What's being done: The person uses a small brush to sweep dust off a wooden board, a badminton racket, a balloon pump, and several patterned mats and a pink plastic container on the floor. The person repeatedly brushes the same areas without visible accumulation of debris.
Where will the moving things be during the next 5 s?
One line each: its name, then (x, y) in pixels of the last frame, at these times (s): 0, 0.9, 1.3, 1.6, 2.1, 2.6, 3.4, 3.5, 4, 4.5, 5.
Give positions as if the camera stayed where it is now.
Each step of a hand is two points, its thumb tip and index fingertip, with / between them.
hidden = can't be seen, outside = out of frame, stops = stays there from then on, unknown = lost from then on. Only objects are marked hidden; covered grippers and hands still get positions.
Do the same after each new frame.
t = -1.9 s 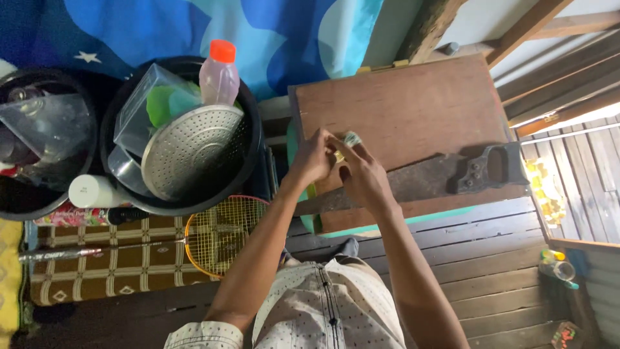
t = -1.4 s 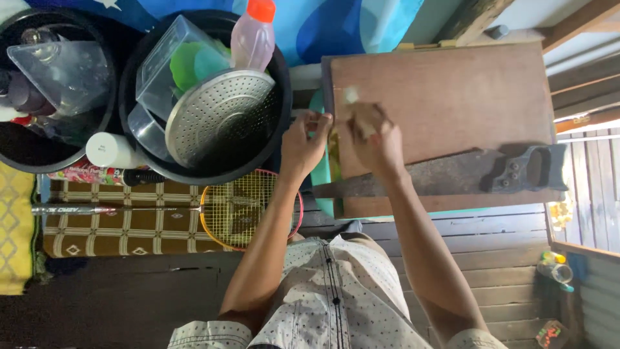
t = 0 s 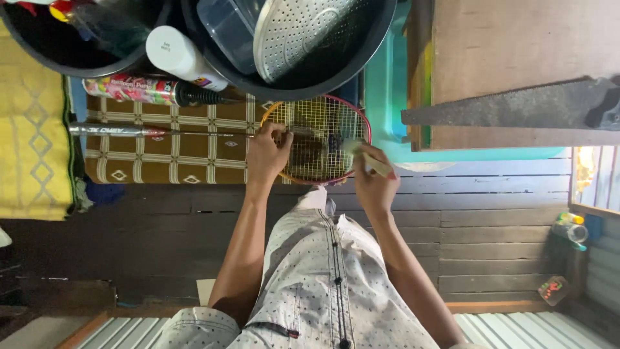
small wooden-handled paintbrush: (370, 160) (347, 177) (322, 192) (441, 212) (577, 258) outside outside outside outside (567, 140) (556, 149)
white spray paint can: (184, 58) (224, 60) (245, 111) (326, 152) (458, 170) (607, 27) outside outside outside outside hidden
left hand: (290, 135)/(282, 132) (245, 83)/(214, 61) (265, 119)/(219, 88) (333, 169)/(297, 126) (461, 203)/(446, 145) outside outside outside outside (555, 99)/(540, 85) (490, 151)/(497, 112)
right hand: (359, 158)/(361, 148) (336, 175)/(338, 164) (310, 191)/(311, 178) (408, 203)/(406, 200) (556, 251)/(572, 238) outside outside outside outside (564, 134)/(568, 124) (546, 145)/(558, 135)

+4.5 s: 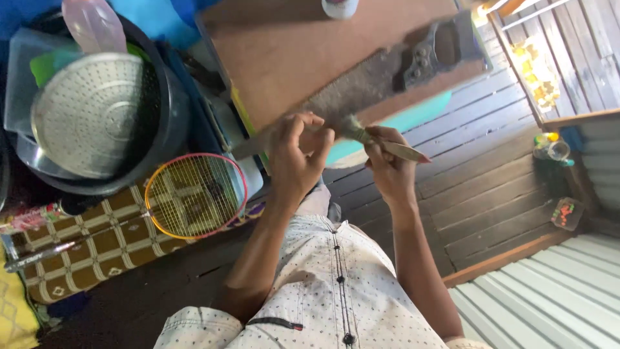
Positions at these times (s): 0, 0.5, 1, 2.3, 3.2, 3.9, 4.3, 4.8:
small wooden-handled paintbrush: (384, 144) (382, 153) (315, 207) (228, 246) (368, 250) (400, 219) (403, 214) (410, 191)
colorful balloon pump: (41, 215) (41, 215) (41, 215) (115, 227) (240, 259) (270, 242) (245, 239) (267, 163)
left hand: (329, 132)/(316, 123) (336, 174)/(317, 144) (232, 222)/(227, 219) (151, 233)/(133, 202) (273, 243)/(282, 216) (285, 211)/(307, 205) (278, 236)/(281, 217) (288, 180)/(277, 134)
right hand: (379, 140)/(379, 131) (375, 153)/(376, 142) (306, 208)/(299, 199) (220, 245)/(214, 245) (356, 244)/(360, 233) (387, 209)/(396, 201) (390, 209)/(401, 201) (407, 186)/(410, 177)

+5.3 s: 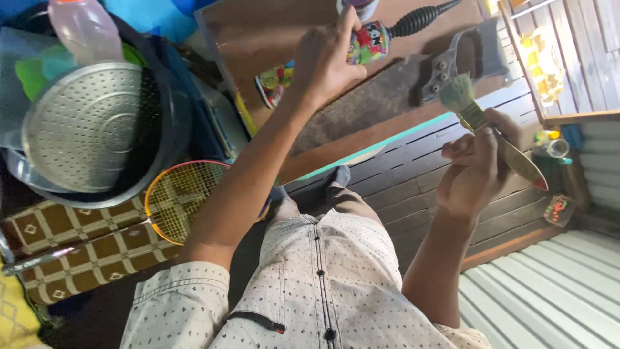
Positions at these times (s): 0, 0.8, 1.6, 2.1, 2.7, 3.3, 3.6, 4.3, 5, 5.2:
small wooden-handled paintbrush: (490, 132) (467, 98) (431, 114) (406, 129) (377, 121) (356, 180) (340, 221) (319, 221) (271, 205) (334, 195)
colorful balloon pump: (353, 48) (333, 71) (302, 95) (302, 79) (302, 79) hidden hidden hidden hidden hidden
orange and pink badminton racket: (146, 221) (146, 221) (146, 221) (146, 221) (146, 221) (146, 221) (146, 221) (146, 221) (178, 239) (181, 230)
left hand: (364, 66)/(355, 22) (336, 100)/(323, 58) (290, 136)/(258, 98) (253, 134)/(223, 122) (232, 168)/(218, 156) (227, 176)/(243, 179) (264, 215)/(264, 214) (194, 227)/(185, 224) (194, 199)/(192, 195) (197, 195)/(195, 192)
right hand: (487, 130)/(493, 113) (465, 95)/(467, 80) (426, 111)/(425, 98) (391, 129)/(388, 115) (367, 126)/(361, 113) (356, 179)/(353, 167) (328, 217)/(324, 208) (309, 227)/(302, 213) (265, 205)/(261, 200) (320, 191)/(316, 184)

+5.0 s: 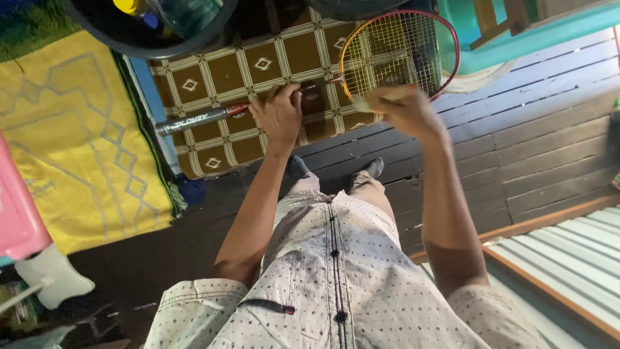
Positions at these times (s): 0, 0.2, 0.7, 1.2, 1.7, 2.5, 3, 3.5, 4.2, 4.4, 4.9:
small wooden-handled paintbrush: (383, 102) (456, 94) (487, 99) (598, 80) (548, 55) (539, 99) (554, 80) (591, 150) (454, 70) (540, 34) (594, 86)
orange and pink badminton racket: (335, 80) (329, 77) (359, 55) (480, 54) (578, 31) (514, 44) (437, 38) (373, 14) (385, 36) (413, 35) (520, 5)
left hand: (297, 92)/(295, 87) (298, 91)/(294, 89) (316, 91)/(316, 88) (365, 94)/(363, 92) (396, 96)/(396, 92) (372, 95)/(371, 93) (354, 97)/(351, 93) (324, 77)/(325, 88) (332, 82)/(328, 81) (351, 79)/(346, 77) (406, 60)/(394, 62)
right hand: (377, 101)/(371, 97) (439, 91)/(435, 83) (479, 93)/(485, 78) (532, 75)/(544, 55) (587, 51)/(601, 37) (532, 90)/(525, 79) (536, 82)/(549, 60) (596, 166)/outside (462, 66)/(461, 48) (515, 42)/(518, 29) (591, 76)/(597, 67)

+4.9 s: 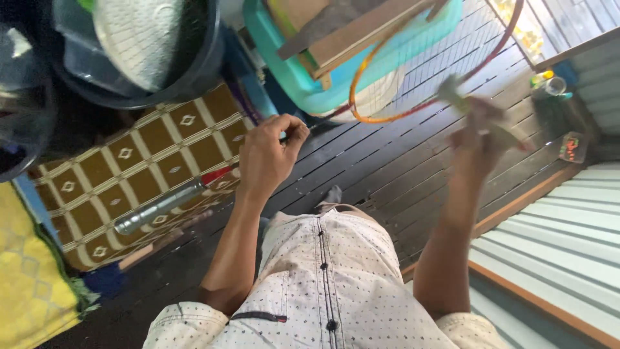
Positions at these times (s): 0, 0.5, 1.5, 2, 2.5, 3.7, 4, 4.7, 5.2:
small wooden-handled paintbrush: (479, 116) (510, 118) outside outside outside (523, 18) outside (513, 68) (440, 118)
orange and pink badminton racket: (344, 109) (414, 63) outside outside outside outside stops
left hand: (308, 129)/(301, 130) (369, 85)/(359, 86) (412, 21)/(411, 3) (390, 24)/(390, 8) (388, 20)/(388, 6) (419, 79)/(407, 45) (410, 73)/(383, 25) (410, 102)/(385, 70) (375, 147)/(351, 131)
right hand: (473, 109)/(477, 100) (528, 93)/(514, 85) outside outside outside (542, 13)/(520, 18) outside (495, 68)/(485, 69) (443, 119)/(434, 113)

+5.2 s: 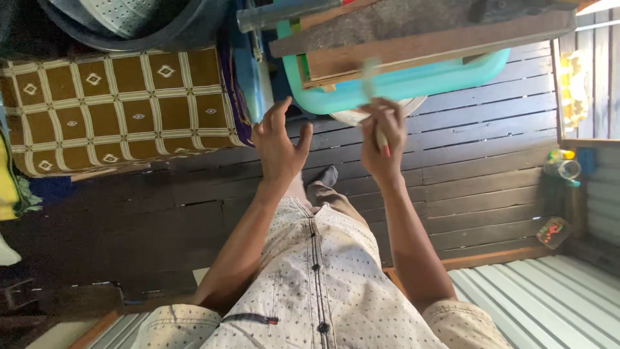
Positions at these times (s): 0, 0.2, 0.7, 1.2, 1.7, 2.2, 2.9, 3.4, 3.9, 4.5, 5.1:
small wooden-handled paintbrush: (376, 114) (369, 128) (309, 155) (208, 161) (153, 140) (55, 121) (33, 83) (43, 117) (53, 122) (267, 135) (330, 109)
left hand: (309, 125)/(287, 98) (300, 133)/(284, 114) (241, 147)/(236, 137) (146, 158)/(150, 153) (71, 137)/(35, 123) (36, 138)/outside (5, 146)/outside (45, 146)/(36, 139) (46, 141)/(43, 134) (129, 118)/(116, 106) (237, 108)/(215, 76)
right hand: (378, 116)/(371, 107) (367, 129)/(360, 123) (308, 148)/(299, 150) (210, 155)/(208, 156) (156, 159)/(149, 154) (51, 140)/(44, 135) (27, 93)/(22, 87) (36, 121)/(35, 122) (59, 139)/(56, 138) (250, 131)/(249, 124) (322, 117)/(320, 113)

